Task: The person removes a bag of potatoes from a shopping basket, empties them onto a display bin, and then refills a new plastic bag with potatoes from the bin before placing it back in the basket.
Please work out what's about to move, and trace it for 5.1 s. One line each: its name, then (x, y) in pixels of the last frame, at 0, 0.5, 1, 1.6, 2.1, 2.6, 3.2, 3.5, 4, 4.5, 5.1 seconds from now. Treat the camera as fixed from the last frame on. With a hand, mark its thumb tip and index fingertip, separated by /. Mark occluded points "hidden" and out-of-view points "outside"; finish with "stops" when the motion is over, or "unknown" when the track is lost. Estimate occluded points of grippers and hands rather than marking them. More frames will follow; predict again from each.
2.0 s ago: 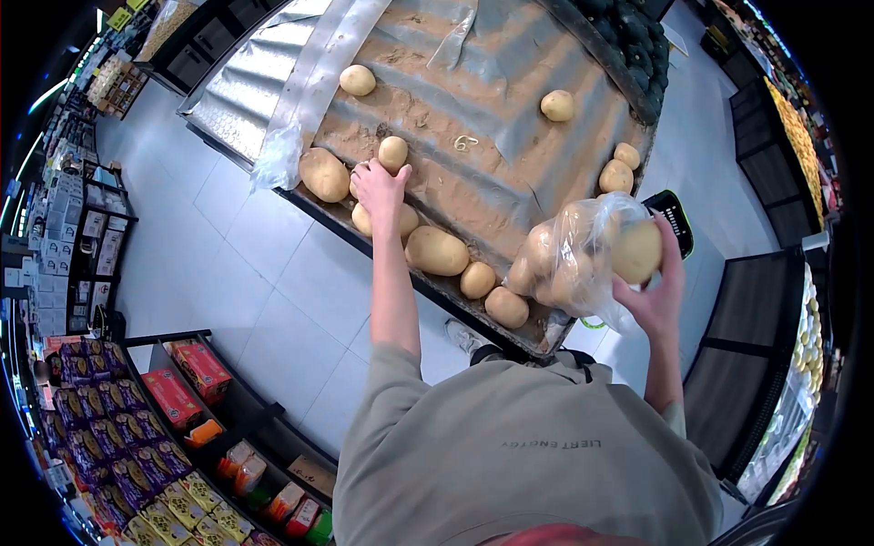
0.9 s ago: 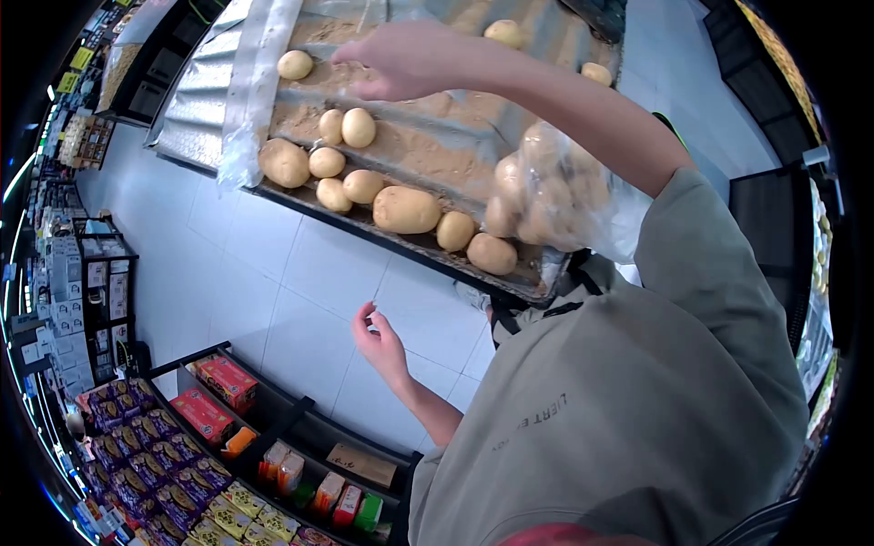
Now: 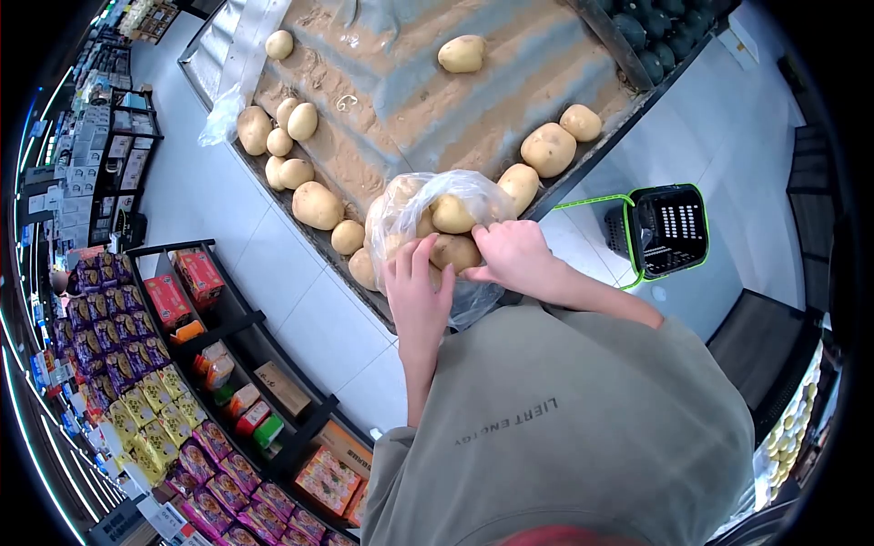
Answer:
brownish spotted potato: (455, 253) (463, 256) (468, 265) (506, 245) (480, 134) (499, 159) stops
plump yellow potato: (453, 213) (453, 213) (453, 213) (453, 213) (453, 213) (453, 213) (454, 210) (452, 206) (326, 219) (333, 140) (342, 156)
left hand: (448, 268)/(434, 238) (455, 276)/(445, 235) (468, 284)/(456, 259) (475, 279)/(447, 237) (452, 280)/(442, 255) (459, 254)/(445, 223) (469, 231)/(447, 188) (459, 229)/(447, 184) (351, 222)/(320, 213) (353, 141)/(318, 133) (342, 178)/(324, 164)
right hand: (471, 275)/(489, 244) (482, 274)/(483, 237) (486, 288)/(479, 241) (511, 277)/(501, 230) (490, 149)/(478, 109) (512, 152)/(503, 116) (518, 165)/(521, 127) (526, 201)/(524, 179) (496, 240)/(490, 205) (524, 247)/(520, 214) (485, 211)/(503, 212)

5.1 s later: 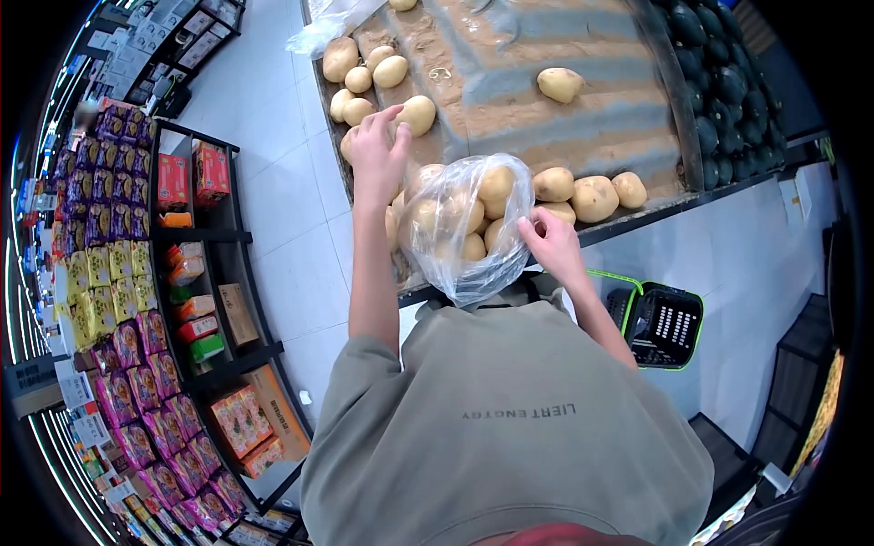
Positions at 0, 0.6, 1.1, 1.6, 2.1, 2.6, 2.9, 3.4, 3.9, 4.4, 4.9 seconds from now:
clear plastic bag of potatoes: (467, 225) (477, 218) (470, 219) (468, 224) (472, 224) (468, 220) (465, 221) (464, 223) (464, 239) stops
small yellow oval potato: (496, 184) (497, 176) (492, 174) (384, 161) stops
small tan oblong potato: hidden hidden hidden hidden hidden hidden (481, 203) (482, 205) (475, 216) (374, 104) (378, 116)
left hand: (414, 130)/(403, 111) (498, 196)/(494, 157) (498, 188)/(484, 159) (398, 169)/(378, 149) (377, 167)/(363, 151) (454, 222)/(461, 185) (461, 218)/(466, 185) (468, 218)/(479, 191) (464, 239)/(486, 212) (378, 118)/(355, 84) (384, 124)/(381, 105)
right hand: (522, 219)/(534, 229) (537, 220)/(537, 228) (531, 217)/(532, 226) (536, 223)/(537, 231) (542, 224)/(538, 236) (528, 222)/(529, 236) (520, 226)/(522, 240) (523, 239)/(525, 250) (524, 259)/(523, 270) (518, 268)/(518, 278) (524, 267)/(522, 276)

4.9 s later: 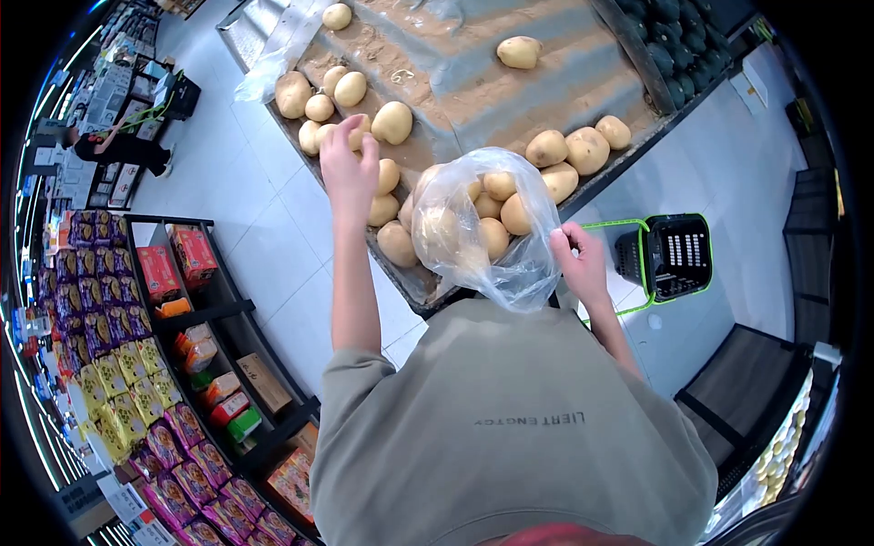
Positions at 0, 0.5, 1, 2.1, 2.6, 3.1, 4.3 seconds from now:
tan oval potato: (519, 213) (519, 213) (521, 216) (407, 158) stops
left hand: (371, 135)/(360, 117) (520, 229)/(516, 202) (521, 234)/(519, 217) (417, 171)/(392, 144) (435, 201)/(429, 175) (503, 197)/(499, 174) (509, 182)/(504, 158)
right hand: (554, 233)/(554, 243) (561, 228)/(559, 237) (553, 233)/(556, 241) (556, 230)/(557, 245) (554, 230)/(554, 247) (548, 231)/(547, 241) (551, 187)/(543, 200)

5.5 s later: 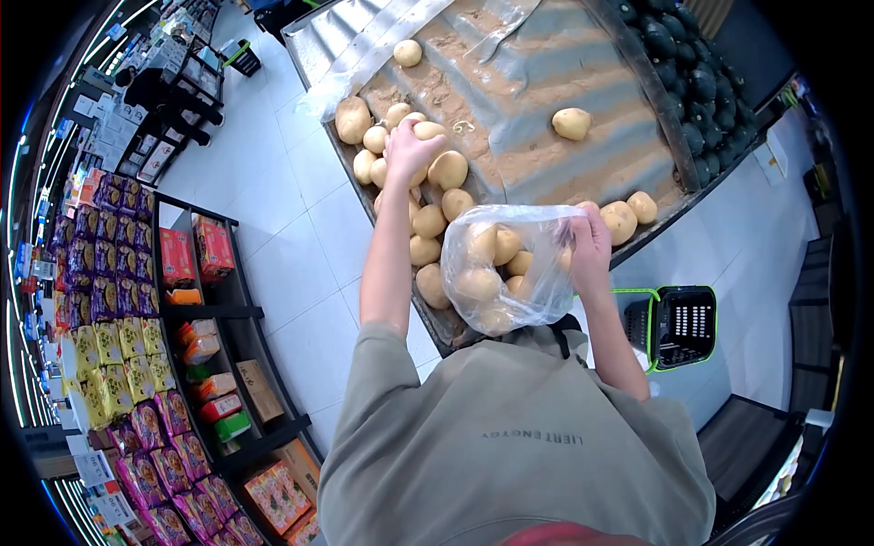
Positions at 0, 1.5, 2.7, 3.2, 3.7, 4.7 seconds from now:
small tan potato: hidden (510, 274) (384, 99) (370, 109) stops
left hand: (441, 142)/(419, 123) (507, 297)/(507, 255) (386, 108)/(372, 96) (360, 145)/(348, 132) (518, 287)/(524, 277) (491, 279)/(487, 237)
right hand: (575, 214)/(568, 226) (591, 228)/(581, 241) (585, 223)/(581, 237) (583, 235)/(578, 251) (586, 239)/(578, 257) (563, 242)/(558, 258)

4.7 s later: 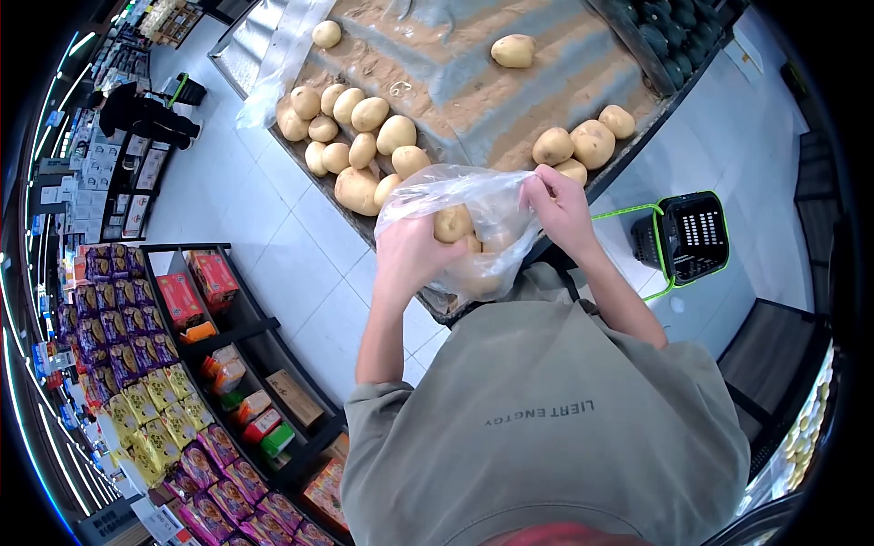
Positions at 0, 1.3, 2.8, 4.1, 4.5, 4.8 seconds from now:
clear plastic bag of potatoes: (464, 229) (474, 231) (474, 233) (475, 230) (489, 234) (479, 235)
large oblong potato: (452, 224) (463, 101) stops
roundish yellow potato: hidden hidden (445, 292) (524, 129) stops
left hand: (459, 240)/(444, 197) (437, 122)/(419, 94) (443, 313)/(466, 257) (479, 248)/(480, 240) (485, 279)/(479, 248) (480, 277)/(486, 252)
right hand: (528, 180)/(528, 199) (548, 198)/(548, 213) (558, 197)/(554, 216) (548, 217)/(553, 232) (575, 233)/(581, 243) (548, 235)/(556, 244)

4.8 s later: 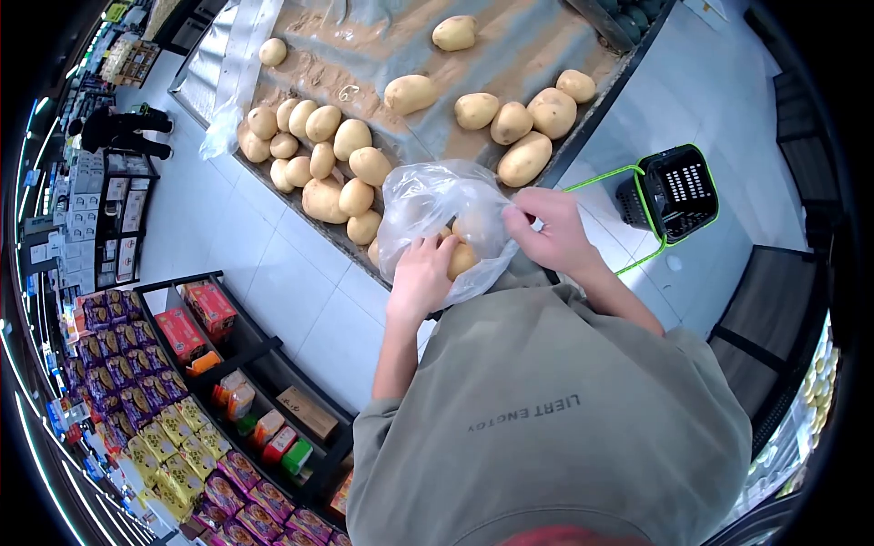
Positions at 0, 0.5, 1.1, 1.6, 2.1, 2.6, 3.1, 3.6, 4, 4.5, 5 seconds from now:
left hand: (454, 268)/(456, 241) (455, 267)/(456, 241) (463, 271)/(456, 242) (458, 274)/(453, 245) (466, 271)/(454, 236) (457, 276)/(452, 239) (466, 278)/(453, 235) stops
right hand: (509, 214)/(519, 222) (715, 473)/(730, 511) (790, 461)/(792, 438) unknown

